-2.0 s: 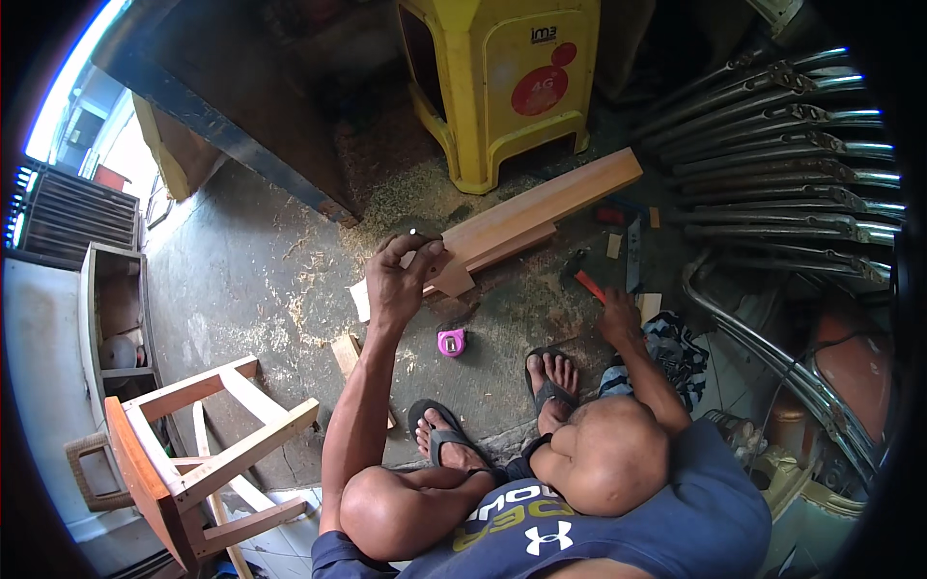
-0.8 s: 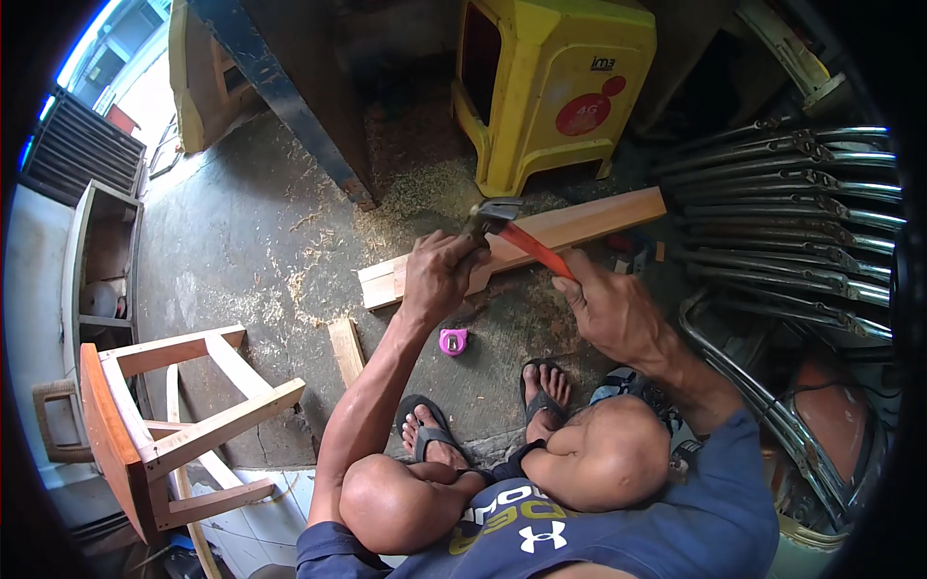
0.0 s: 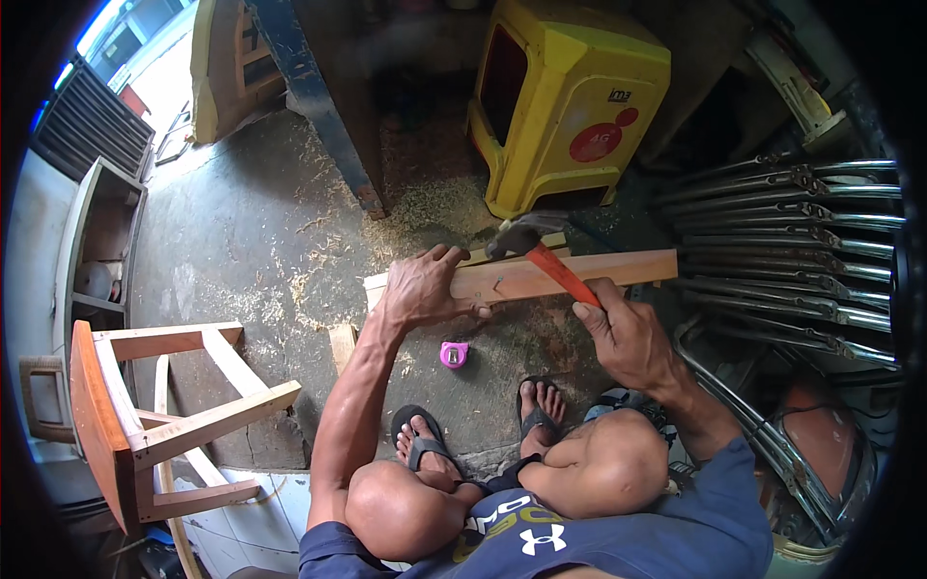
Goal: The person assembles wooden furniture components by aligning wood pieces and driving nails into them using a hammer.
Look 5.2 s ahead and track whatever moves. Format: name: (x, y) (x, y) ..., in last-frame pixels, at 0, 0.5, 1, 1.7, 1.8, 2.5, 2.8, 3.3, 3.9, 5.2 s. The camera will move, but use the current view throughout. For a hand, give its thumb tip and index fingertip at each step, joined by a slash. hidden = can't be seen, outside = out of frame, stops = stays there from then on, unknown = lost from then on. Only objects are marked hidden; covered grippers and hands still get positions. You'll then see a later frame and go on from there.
claw hammer with orange handle: (555, 269) (591, 360) (595, 338) (605, 353) (605, 353) (605, 353) (605, 353) (605, 353) (605, 353) (593, 274)
wooden plank with short block joined at a right angle: (550, 276) (470, 200) (255, 214) (316, 200) (325, 200) (463, 213) (460, 232) (438, 232) (517, 245) (558, 243)
steel nail: (498, 284) (357, 267) (336, 272) (297, 282) (297, 282) (393, 280) (398, 282) (408, 286) (422, 293) (516, 274)
left hand: (485, 313)/(458, 256) (385, 313)/(383, 290) (309, 326)/(344, 283) (335, 329)/(369, 291) (337, 327)/(368, 290) (407, 338)/(420, 297) (420, 337)/(415, 331) (421, 343)/(426, 328) (460, 329)/(427, 300) (488, 308)/(477, 269)
right hand: (579, 308)/(583, 291) (591, 380)/(600, 383) (598, 360)/(605, 373) (554, 304)/(535, 294) (552, 299)/(544, 286) (508, 398)/(489, 396) (494, 418)/(482, 407) (500, 411)/(480, 364) (528, 352)/(525, 315) (611, 317)/(618, 297)

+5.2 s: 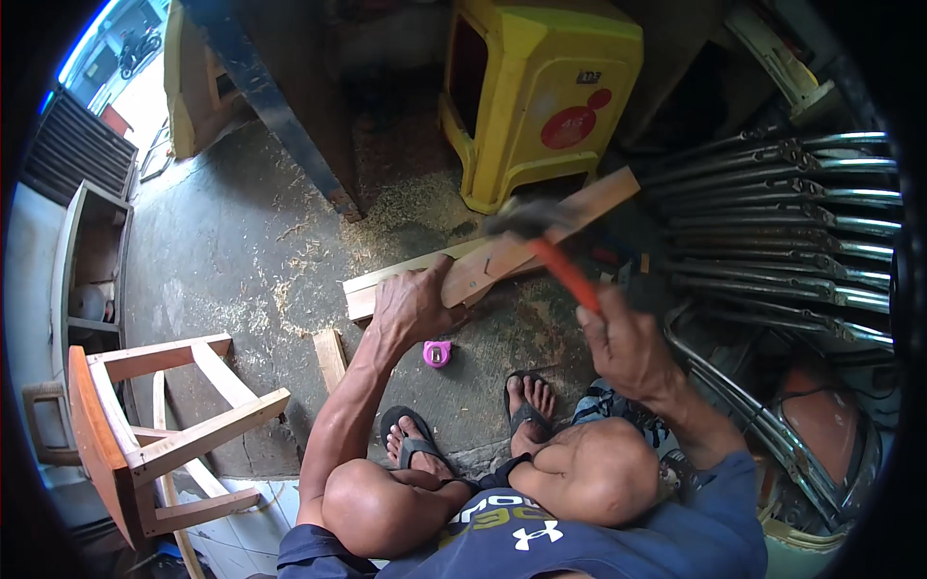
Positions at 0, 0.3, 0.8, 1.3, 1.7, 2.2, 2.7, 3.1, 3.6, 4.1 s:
claw hammer with orange handle: (562, 269) (877, 330) (576, 253) (569, 302) (560, 304) hidden (600, 243) (576, 298) (593, 295) (561, 306)
left hand: (460, 309)/(446, 270) (469, 313)/(452, 276) (469, 302)/(449, 266) (471, 307)/(451, 272) (480, 306)/(452, 270) (476, 305)/(451, 274) (458, 306)/(433, 274) (468, 310)/(447, 273) stops
right hand: (581, 314)/(588, 292) (774, 329)/(740, 311) (604, 308)/(612, 311) (580, 339)/(590, 339) (580, 346)/(593, 352) (779, 347)/(730, 334) (608, 303)/(598, 335) (567, 340)/(575, 345) (594, 332)/(596, 337) (577, 347)/(586, 338)

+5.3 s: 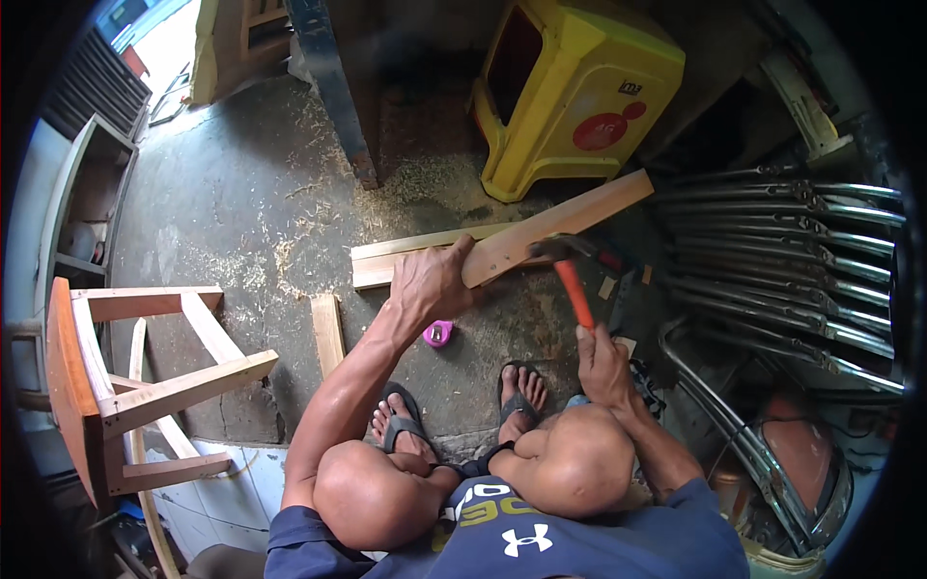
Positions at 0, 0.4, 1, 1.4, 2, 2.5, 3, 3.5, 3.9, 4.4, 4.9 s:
claw hammer with orange handle: (575, 294) (761, 312) (577, 284) (560, 331) hidden hidden hidden hidden hidden hidden (591, 341)
wooden plank with short block joined at a right angle: (547, 230) (528, 230) (547, 227) (523, 222) (350, 217) (371, 291) (377, 292) (381, 311) (392, 314) (406, 315) (393, 334)
long pinkish wooden plank: (374, 278) (374, 278) (374, 278) (374, 278) (374, 278) (374, 278) (374, 278) (374, 278) (374, 278) (482, 262) (440, 292)
long pinkish wooden plank: (372, 265) (372, 265) (372, 265) (372, 265) (372, 265) (372, 265) (372, 265) (372, 265) (372, 265) (473, 254) (429, 282)
short loose wooden block: (329, 337) (329, 337) (329, 337) (329, 337) (329, 337) (329, 337) (338, 407) (318, 411) stops
left hand: (474, 293)/(457, 255) (479, 292)/(449, 258) (481, 288)/(458, 252) (456, 291)/(437, 255) (430, 330)/(440, 286) (346, 373)/(312, 359) (333, 452)/(315, 437) (355, 361)/(337, 333) (426, 346)/(417, 296) (414, 357)/(424, 321) (417, 454)/(427, 413)
right hand: (575, 333)/(584, 334) (672, 340)/(644, 336) (590, 324)/(593, 339) (571, 358)/(580, 365) (558, 309)/(554, 250) (483, 280)/(486, 248) (446, 282)/(444, 250) (453, 302)/(445, 267) (529, 277)/(529, 248) (527, 268)/(541, 241) (500, 308)/(513, 285)

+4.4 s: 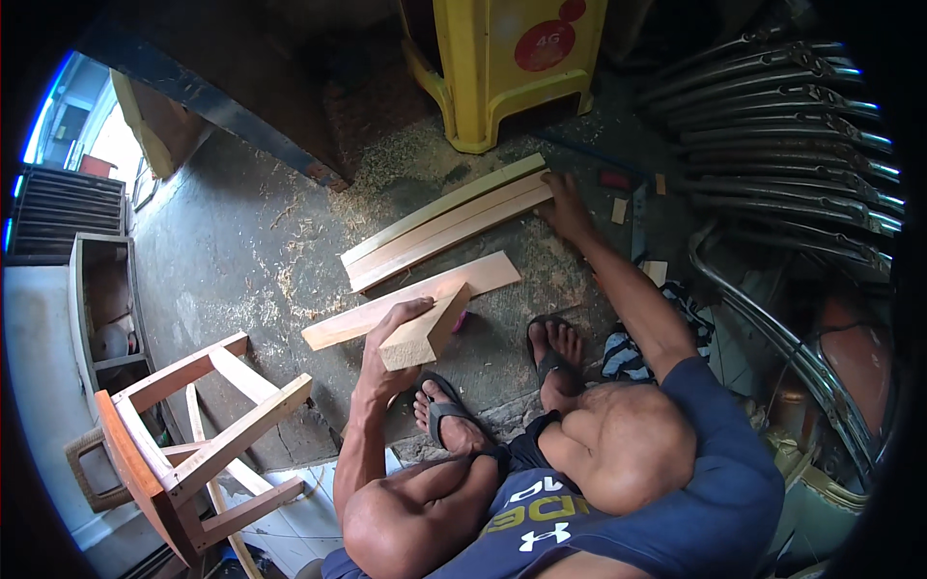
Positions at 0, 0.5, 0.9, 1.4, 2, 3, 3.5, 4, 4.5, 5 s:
wooden plank with short block joined at a right angle: (411, 303) (396, 330) (391, 332) (414, 317) (442, 283) (431, 288) stops
long pinkish wooden plank: (452, 237) (433, 274) (424, 267) (436, 298) stops
long pinkish wooden plank: (448, 227) (429, 260) (423, 253) stops
left hand: (432, 342)/(431, 304) (446, 446)/(446, 405) (452, 452)/(449, 406) (455, 415)/(449, 360) (462, 309)/(455, 269) (421, 291)/(432, 272) (424, 299)/(432, 274) (400, 316)/(392, 282) stops
right hand: (540, 209)/(546, 177) (521, 261)/(529, 232) (515, 241)/(518, 221) (536, 280)/(539, 253) (528, 284)/(534, 251) (519, 274)/(512, 241) stops

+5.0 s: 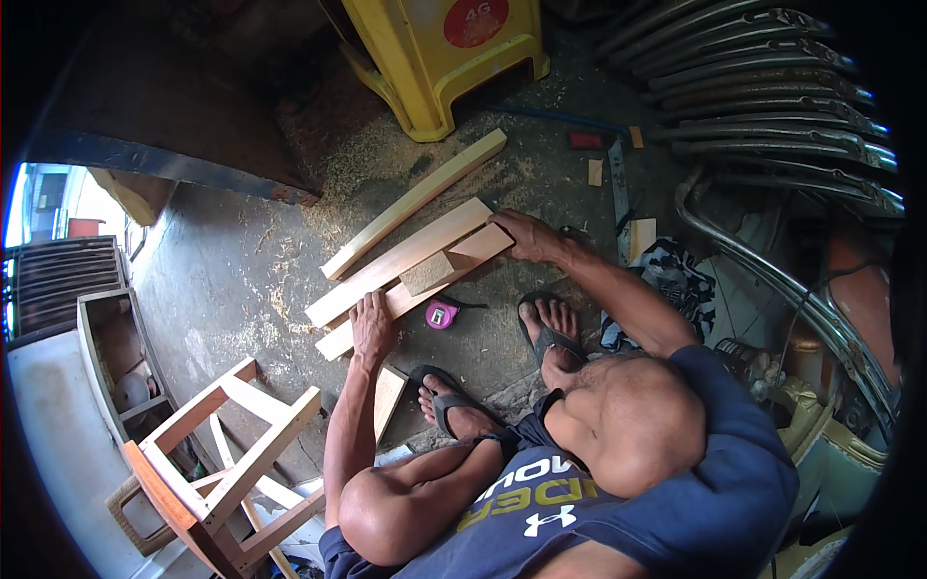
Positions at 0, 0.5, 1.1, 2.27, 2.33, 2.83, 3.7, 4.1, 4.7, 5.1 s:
wooden plank with short block joined at a right angle: (419, 285) (404, 295) (427, 274) (390, 278) (385, 281) (406, 294) (402, 315) (408, 297) (397, 293) (400, 294)
long pinkish wooden plank: (423, 294) (423, 294) (423, 294) (417, 313) (418, 323) (363, 263) (332, 325) (345, 308) (342, 276) (345, 275)
left hand: (395, 314)/(379, 288) (391, 325)/(373, 299) (412, 302)/(393, 284) (375, 315)/(359, 282) (374, 319)/(359, 286) (387, 328)/(372, 297) (392, 314)/(342, 254) (404, 303)/(361, 252) (399, 265)/(356, 221) (405, 267)/(362, 221)
right hand: (504, 248)/(487, 220) (502, 261)/(483, 226) (510, 233)/(499, 214) (505, 307)/(489, 273) (520, 307)/(501, 272) (561, 249)/(536, 178) (433, 283)/(390, 212) (423, 294)/(411, 253) (422, 263)/(411, 235) (422, 267)/(411, 242)

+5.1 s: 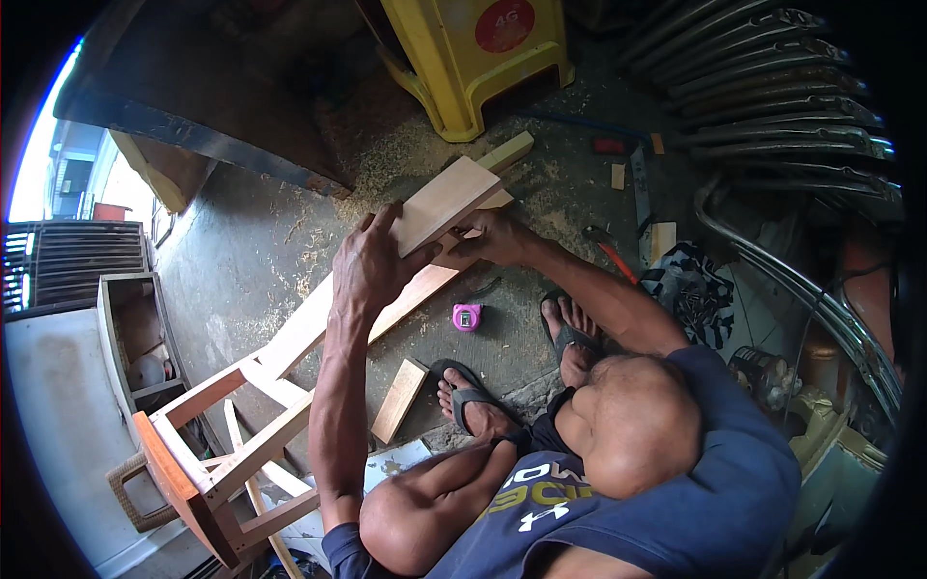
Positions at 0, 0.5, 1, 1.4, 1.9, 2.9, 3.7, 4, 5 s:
claw hammer with orange handle: (616, 261) (616, 261) (616, 261) (616, 261) (616, 261) (616, 261) (616, 261) (616, 261) (597, 247)
wooden plank with short block joined at a right angle: (427, 282) (453, 263) stops
long pinkish wooden plank: (377, 259) (394, 264) (387, 273) (389, 270) (376, 281) (434, 340) (426, 285) (438, 299) (443, 290)
steel nail: hidden hidden hidden (556, 263) (424, 217) (511, 299) (480, 245) stops
left hand: (435, 252)/(397, 208) (450, 258)/(408, 219) (452, 260)/(411, 215) (449, 261)/(408, 213) (449, 257)/(412, 212) (500, 323)/(474, 275) (483, 269)/(466, 237) (489, 275)/(469, 245) (490, 258)/(488, 257)
right hand: (450, 258)/(440, 234) (507, 238)/(501, 222) (576, 282)/(573, 263) (551, 275)/(541, 264) (429, 227)/(416, 202) (517, 303)/(505, 296) (483, 247)/(479, 242) (490, 251)/(486, 248) (606, 274)/(613, 269)

